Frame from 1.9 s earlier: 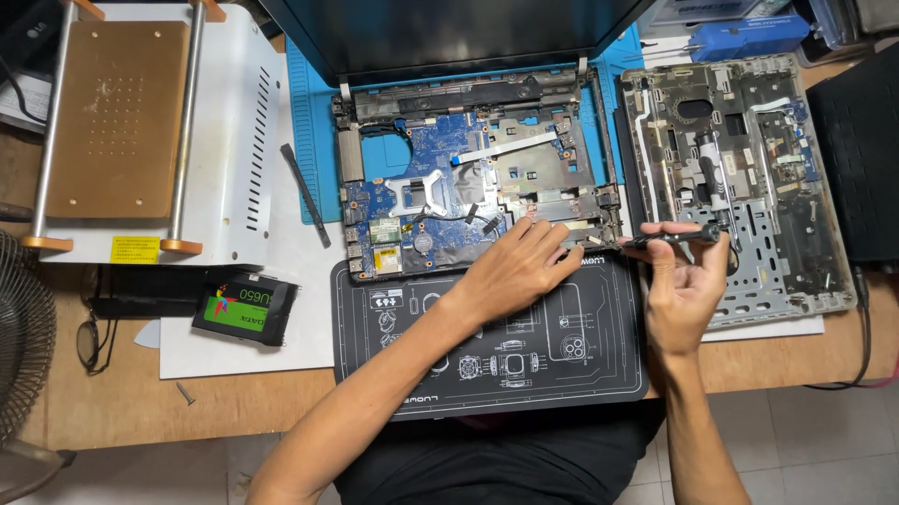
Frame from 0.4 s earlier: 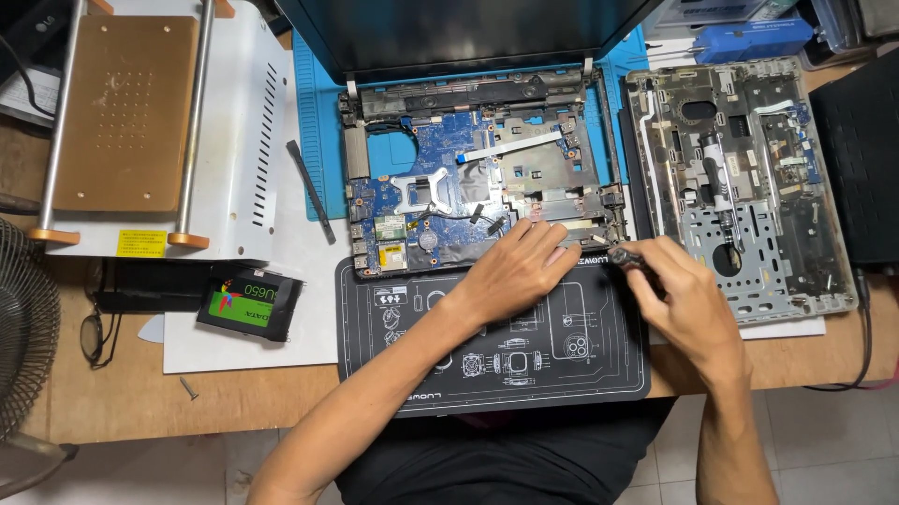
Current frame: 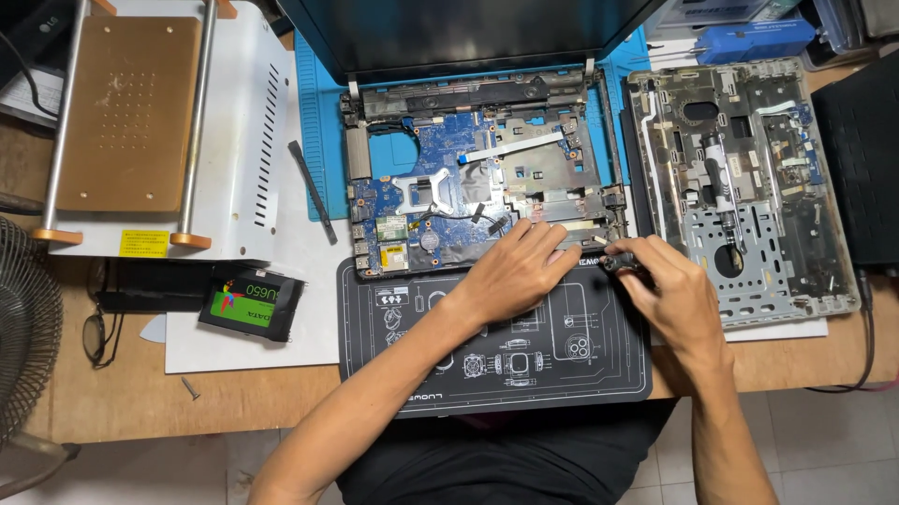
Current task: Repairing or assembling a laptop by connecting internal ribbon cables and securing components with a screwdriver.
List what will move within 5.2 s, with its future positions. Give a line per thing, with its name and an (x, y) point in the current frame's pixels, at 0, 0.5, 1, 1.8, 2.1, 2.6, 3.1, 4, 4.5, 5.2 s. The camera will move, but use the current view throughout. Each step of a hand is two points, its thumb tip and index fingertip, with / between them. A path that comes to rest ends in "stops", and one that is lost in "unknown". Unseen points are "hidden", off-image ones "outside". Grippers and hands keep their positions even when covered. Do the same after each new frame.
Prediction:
black precision screwdriver: (615, 261) (581, 262) (550, 267) (521, 283) (519, 288) (519, 285) (522, 266) (511, 262) stops
thin black wire with tape tabs: (478, 215) (478, 215) (478, 213) (486, 219) (486, 220) (482, 219) (479, 214) (455, 217) (454, 217) (456, 226)
left hand: (563, 251)/(574, 249) (534, 254)/(544, 257) (482, 247)/(491, 243) (493, 272)/(498, 262) (490, 269)/(490, 261) (498, 280)/(492, 265) (495, 279)/(494, 271) (412, 230)/(417, 222) (414, 235)/(418, 234) (411, 236)/(418, 233)
right hand: (618, 271)/(610, 251) (585, 269)/(574, 255) (553, 276)/(540, 257) (523, 280)/(514, 262) (529, 276)/(510, 260) (516, 265)/(503, 237) (515, 273)/(497, 220) (501, 275)/(481, 211) stops

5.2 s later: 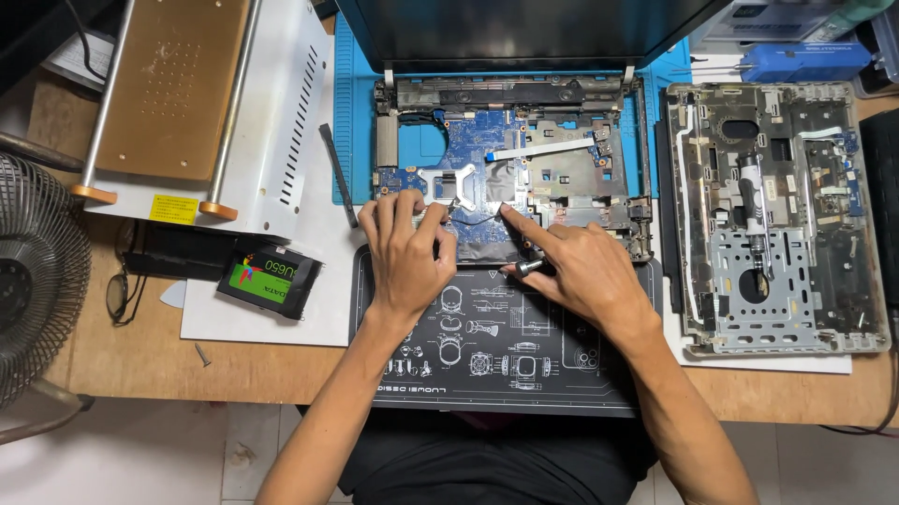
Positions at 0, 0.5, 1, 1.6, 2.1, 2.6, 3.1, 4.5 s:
black precision screwdriver: (531, 265) (532, 266) (520, 223) (536, 227) (509, 224) (501, 225) (502, 227) (597, 247)
left hand: (433, 228)/(439, 225) (431, 222)/(440, 208) (439, 219)/(439, 223) (439, 220)/(439, 224) (430, 225)/(439, 222) (423, 228)/(441, 223) (424, 228)/(443, 219) (441, 235)/(448, 207)
right hand: (512, 274)/(505, 209) (511, 272)/(505, 210) (504, 264)/(510, 204) (521, 236)/(538, 225) (503, 235)/(524, 228) (493, 232)/(513, 230) (496, 234)/(515, 230) (599, 246)/(583, 239)

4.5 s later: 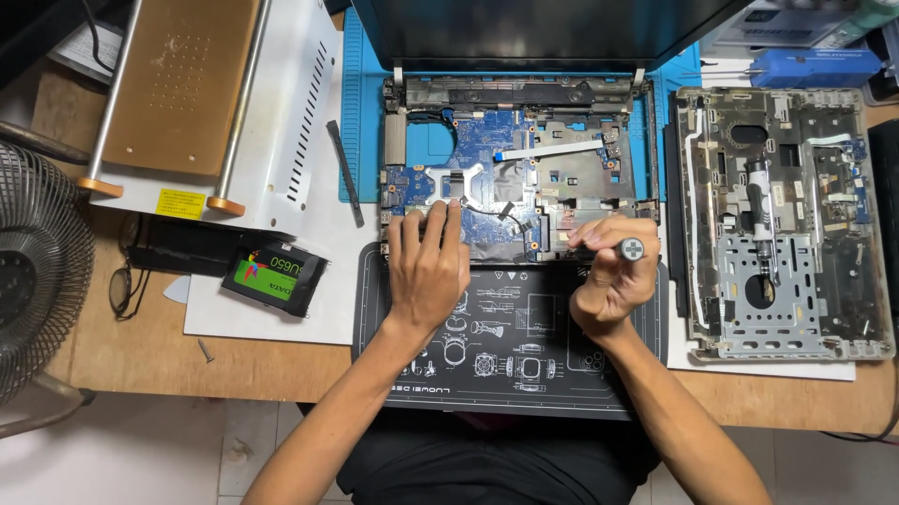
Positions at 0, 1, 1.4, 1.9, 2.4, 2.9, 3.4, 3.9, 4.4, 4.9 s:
black precision screwdriver: (607, 251) (513, 264) (652, 164) (739, 208) (731, 228) (718, 231) (694, 240) (685, 237) (695, 216) (599, 267)
white ribbon cable with small circuit board: (555, 149) (555, 149) (574, 147) (526, 166) (560, 233) (560, 230) (604, 236) (609, 236) (591, 235) (584, 234)
left hand: (448, 236)/(456, 208) (471, 236)/(472, 221) (565, 177)/(557, 163) (620, 162)/(614, 130) (644, 249)/(647, 226) (649, 253)/(649, 227) (595, 215)/(603, 199) (592, 231)/(595, 226) (510, 202)/(519, 197) (526, 237)/(525, 227)
right hand: (609, 250)/(592, 242) (518, 269)/(509, 255) (655, 174)/(652, 177) (734, 214)/(728, 225) (727, 230)/(719, 243) (713, 235)/(709, 239) (657, 237)/(676, 235) (645, 245)/(664, 239) (662, 215)/(689, 218) (594, 280)/(596, 244)

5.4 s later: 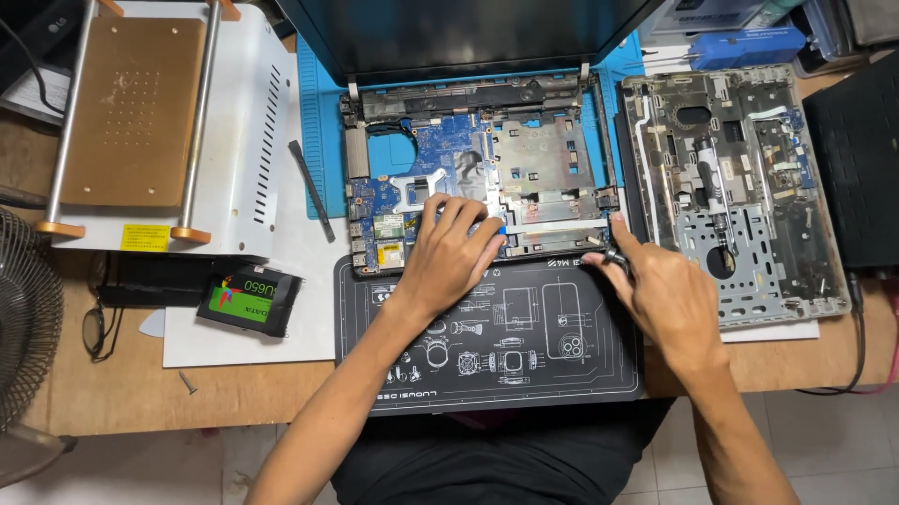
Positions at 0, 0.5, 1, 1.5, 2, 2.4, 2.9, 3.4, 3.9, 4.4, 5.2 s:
black precision screwdriver: (610, 254) (545, 246) (549, 250) (541, 259) (540, 259) (537, 257) (542, 264) (535, 236) (583, 199) (547, 217) (561, 207)
white ribbon cable with small circuit board: (556, 226) (515, 227) (518, 225) (510, 232) (510, 231) (509, 230) (533, 228) (534, 227) (556, 217) stops
left hand: (501, 236)/(496, 227) (501, 233)/(499, 225) (486, 236)/(489, 238) (478, 226)/(477, 236) (479, 226)/(478, 237) (480, 232)/(488, 238) (476, 235)/(493, 238) (481, 238)/(495, 236) (512, 238)/(514, 216) (499, 222)/(498, 212) (486, 218)/(494, 213)
right hand: (591, 262)/(614, 227) (533, 246)/(530, 235) (536, 238)/(528, 233) (544, 246)/(526, 240) (550, 251)/(524, 239) (551, 249)/(519, 238) (529, 270)/(522, 243) (524, 265)/(528, 229) (595, 198)/(602, 192) (555, 219)/(563, 213) (572, 206)/(577, 200)

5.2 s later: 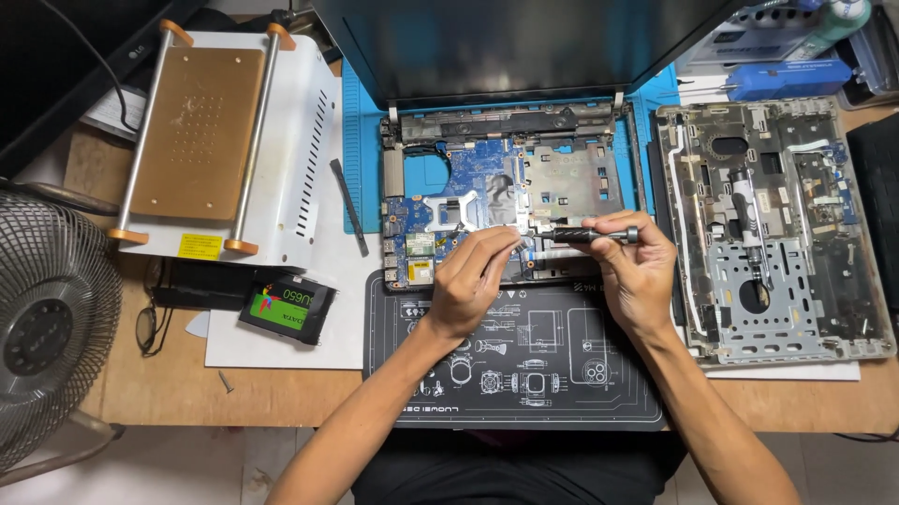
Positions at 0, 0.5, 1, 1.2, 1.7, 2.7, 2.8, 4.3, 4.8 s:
black precision screwdriver: (587, 236) (590, 235) (588, 241) (600, 233) (702, 246) (696, 245) (692, 243) (675, 250) (673, 247)
left hand: (513, 243)/(521, 240) (510, 237)/(518, 234) (517, 244)/(524, 242) (533, 255)/(526, 228) (568, 298)/(570, 261) (633, 308)/(646, 263) (634, 302)/(648, 261) (626, 298)/(649, 263) (626, 297)/(649, 263)
right hand: (599, 235)/(603, 229) (604, 234)/(608, 230) (599, 239)/(608, 233) (611, 232)/(617, 223) (723, 242)/(756, 254) (711, 242)/(738, 242) (708, 235)/(734, 235) (681, 237)/(715, 244) (684, 235)/(709, 240)

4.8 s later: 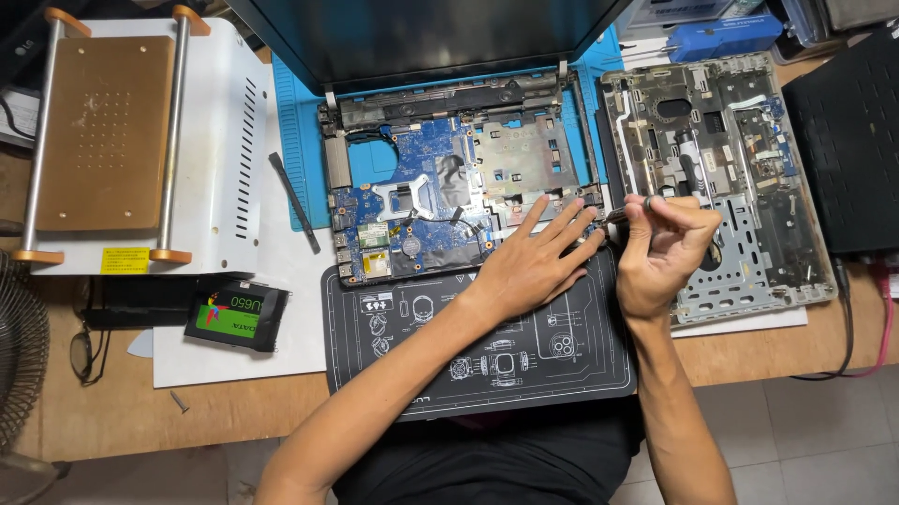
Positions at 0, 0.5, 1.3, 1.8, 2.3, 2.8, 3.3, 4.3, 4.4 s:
black precision screwdriver: (625, 213) (622, 212) (635, 190) (627, 214) (585, 163) (488, 163) (492, 180) (464, 201) (432, 219)
left hand: (586, 269)/(605, 232) (586, 267)/(606, 230) (586, 266)/(605, 234) (579, 253)/(579, 235) (476, 175)/(479, 166) (484, 183)/(473, 148) (456, 188)/(490, 171) (460, 219)/(455, 189) (439, 235)/(427, 203)
right hand: (635, 201)/(659, 203) (626, 197)/(649, 198) (617, 199)/(668, 172) (614, 199)/(633, 177) (590, 184)/(589, 156) (508, 163)/(496, 152) (499, 181)/(497, 166) (464, 205)/(462, 180) (440, 214)/(435, 194)

